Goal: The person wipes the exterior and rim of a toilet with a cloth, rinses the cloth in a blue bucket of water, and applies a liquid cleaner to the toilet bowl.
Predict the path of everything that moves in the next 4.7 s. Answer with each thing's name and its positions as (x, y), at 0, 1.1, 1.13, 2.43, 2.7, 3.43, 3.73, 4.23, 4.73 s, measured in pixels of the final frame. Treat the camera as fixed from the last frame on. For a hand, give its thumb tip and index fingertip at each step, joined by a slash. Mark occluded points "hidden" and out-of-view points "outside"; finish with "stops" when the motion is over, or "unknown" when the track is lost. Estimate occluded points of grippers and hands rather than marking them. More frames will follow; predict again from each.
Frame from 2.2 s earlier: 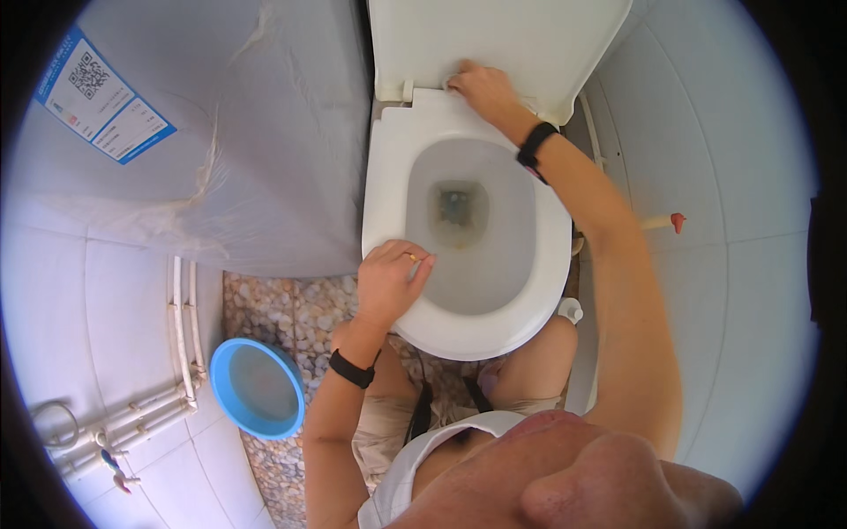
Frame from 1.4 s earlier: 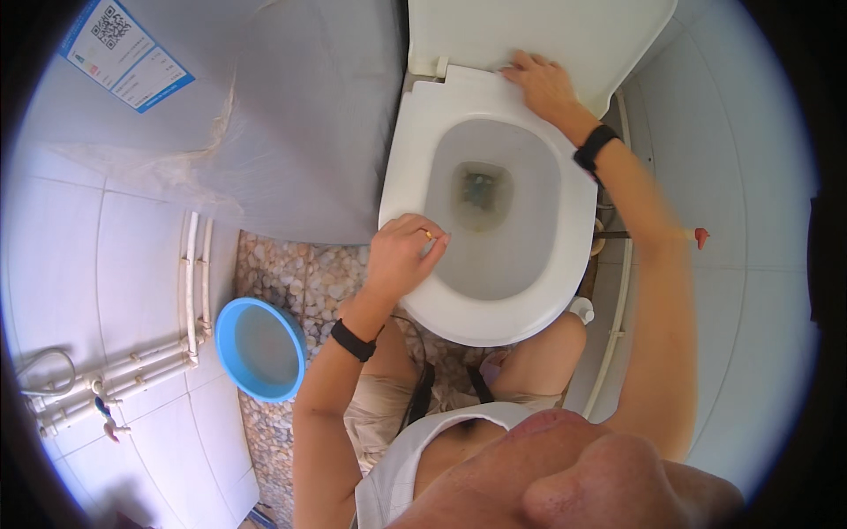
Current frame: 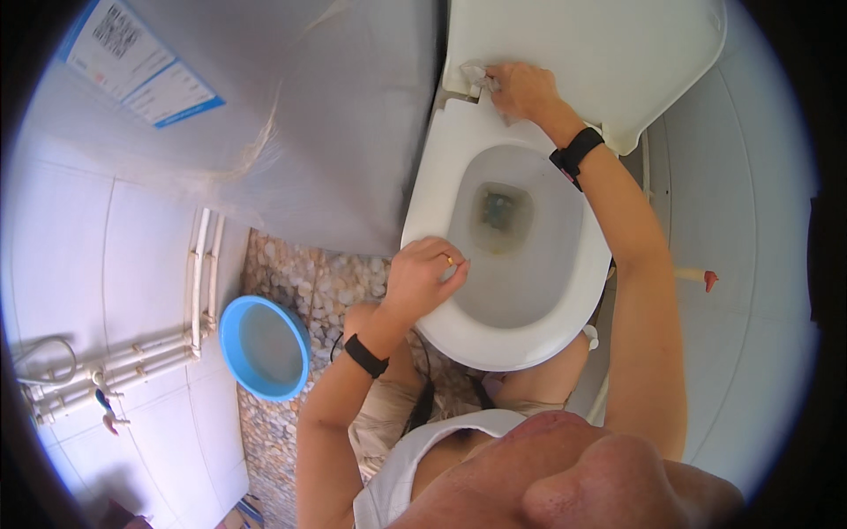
crumpled white cloth: (482, 79) (454, 85) (458, 85) (460, 170) (461, 172) (457, 169) stops
left hand: (463, 263)/(455, 266) (464, 260)/(458, 262) (467, 259)/(460, 261) (452, 176)/(450, 172) stops
right hand: (505, 93)/(493, 77) (477, 92)/(470, 82) (480, 91)/(472, 79) (568, 52)/(578, 82) (572, 55)/(578, 84) (555, 48)/(561, 77) (547, 45)/(556, 74) (517, 36)/(533, 66) outside/(560, 32)

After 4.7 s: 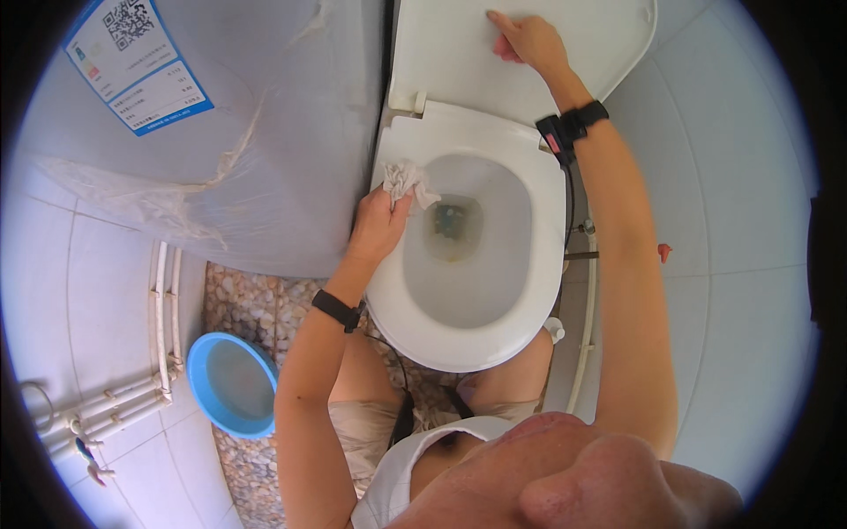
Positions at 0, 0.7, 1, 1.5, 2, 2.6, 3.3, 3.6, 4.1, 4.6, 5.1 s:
crumpled white cloth: (408, 183) (414, 177) (398, 177) (465, 137) (514, 111) (519, 123) (514, 193) (626, 297) (636, 323) (661, 98) (644, 15)
white toilet seat: (467, 235) (467, 235) (467, 235) (467, 235) (467, 235) (467, 235) (467, 235) (462, 241) (513, 225) (544, 51) (531, 25)
left hand: (410, 190)/(405, 190) (414, 189)/(411, 192) (410, 189)/(401, 188) (425, 202)/(414, 179) (413, 197)/(408, 190) (407, 196)/(404, 192) (420, 226)/(423, 218) (415, 363)/(446, 313) (452, 297)/(491, 247) (437, 220)/(429, 170) (422, 275)/(419, 253)
right hand: (493, 12)/(501, 45) (483, 39)/(491, 47) (414, 204)/(395, 166) outside (534, 114)/(522, 109) (536, 139)/(522, 121) (538, 172)/(526, 167) (632, 268)/(645, 276) (632, 299)/(638, 261) (681, 43)/(670, 44) (642, 5)/(655, 8)

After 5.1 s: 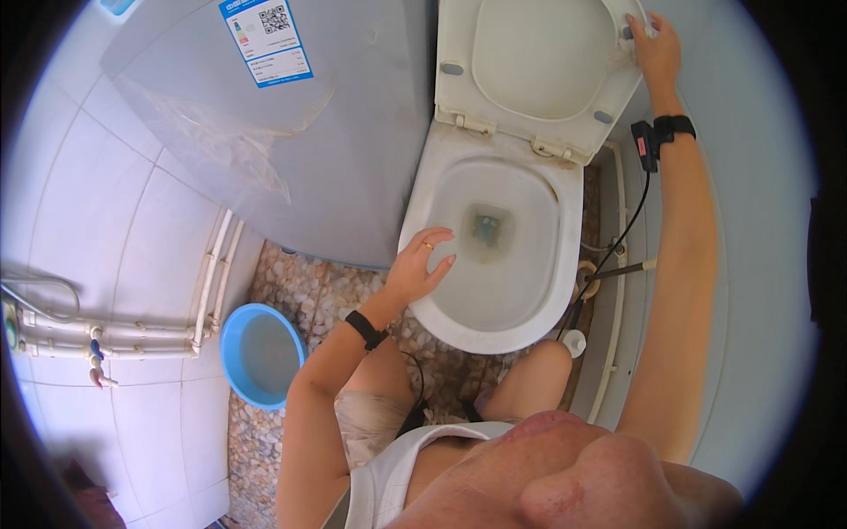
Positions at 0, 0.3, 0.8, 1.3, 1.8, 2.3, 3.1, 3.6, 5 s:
crumpled white cloth: (642, 29) (632, 33) outside (452, 59) (450, 62) (453, 59) (558, 23) (626, 12) (621, 47)
left hand: (452, 259)/(451, 238) (454, 260)/(450, 238) (456, 264)/(450, 245) (453, 268)/(449, 252) (452, 270)/(448, 255) (450, 268)/(445, 254) (449, 268)/(445, 256) (451, 265)/(447, 250) (437, 260)/(434, 248)
right hand: (637, 19)/(652, 21) (604, 14)/(627, 20) (466, 11)/outside (455, 61)/(454, 55) (462, 58)/(454, 49) (473, 49)/(458, 50) outside outside (625, 56)/(627, 37)

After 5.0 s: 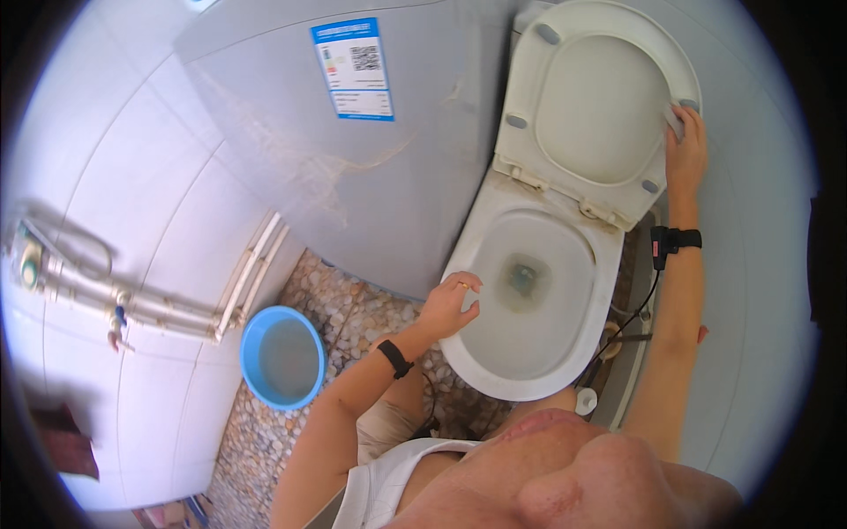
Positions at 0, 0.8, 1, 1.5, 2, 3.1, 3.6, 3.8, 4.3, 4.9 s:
crumpled white cloth: (675, 122) (649, 178) (649, 178) (649, 180) (641, 198) (600, 209) (522, 180) (578, 218) (500, 264) (572, 189)
left hand: (475, 302)/(474, 291) (492, 290)/(491, 274) (487, 289)/(486, 273) (492, 291)/(491, 274) (491, 291)/(489, 275) (491, 291)/(488, 276) (486, 289)/(483, 275) (490, 291)/(491, 275) (489, 287)/(484, 266) (474, 284)/(487, 271)
right hand: (677, 130)/(681, 112) (656, 184)/(654, 172) (677, 150)/(678, 136) (646, 177)/(652, 171) (631, 197)/(637, 194) (603, 200)/(607, 201) (533, 173)/(538, 175) (569, 200)/(569, 200) (502, 245)/(504, 244) (556, 171)/(562, 166)

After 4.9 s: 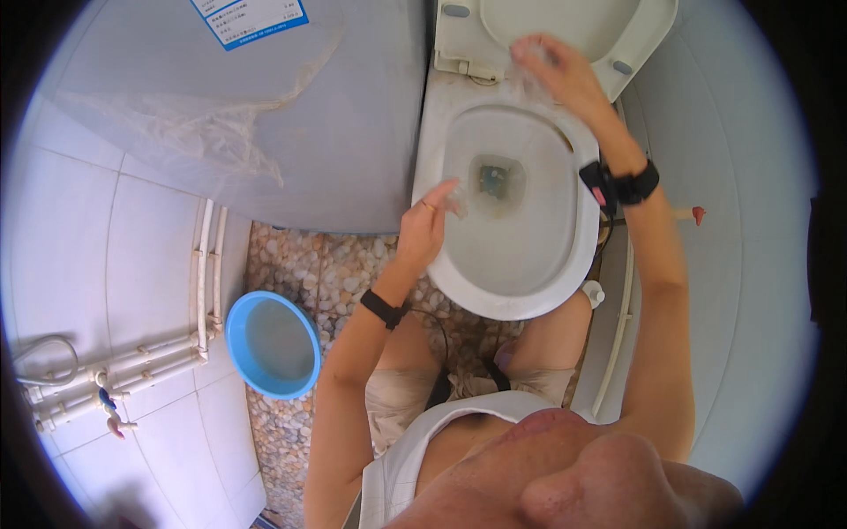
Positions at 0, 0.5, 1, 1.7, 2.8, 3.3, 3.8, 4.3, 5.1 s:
crumpled white cloth: (532, 77) (472, 33) (484, 78) (507, 71) (427, 94) (514, 98) (459, 85) (553, 88) (537, 93)
left hand: (441, 206)/(452, 189) (436, 213)/(445, 195) (457, 218)/(443, 195) (458, 214)/(444, 196) (449, 215)/(439, 197) (456, 213)/(446, 194) (449, 215)/(440, 196) stops
right hand: (509, 59)/(513, 52) (474, 42)/(465, 29) (500, 82)/(484, 74) (524, 67)/(514, 54) (448, 95)/(432, 83) (527, 100)/(518, 91) (482, 83)/(471, 73) (570, 92)/(563, 83) (550, 94)/(548, 87)

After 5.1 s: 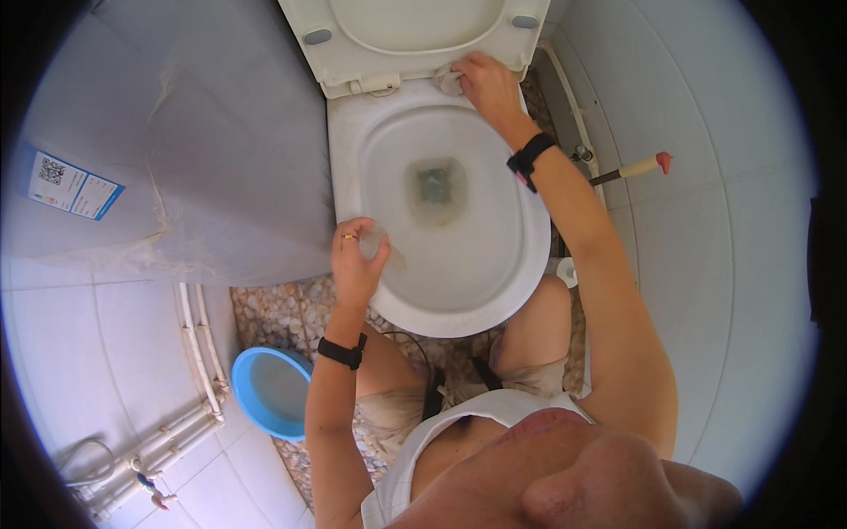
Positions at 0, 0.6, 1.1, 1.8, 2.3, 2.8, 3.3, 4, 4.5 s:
crumpled white cloth: (449, 81) (503, 64) (507, 20) outside (516, 70) (457, 75) (490, 87) (512, 84) (501, 85)
right hand: (463, 77)/(458, 70) (507, 52)/(500, 41) (505, 40)/(496, 21) outside (522, 71)/(517, 56) (476, 74)/(467, 66) (497, 96)/(488, 87) (519, 98)/(522, 80) (503, 96)/(506, 81)

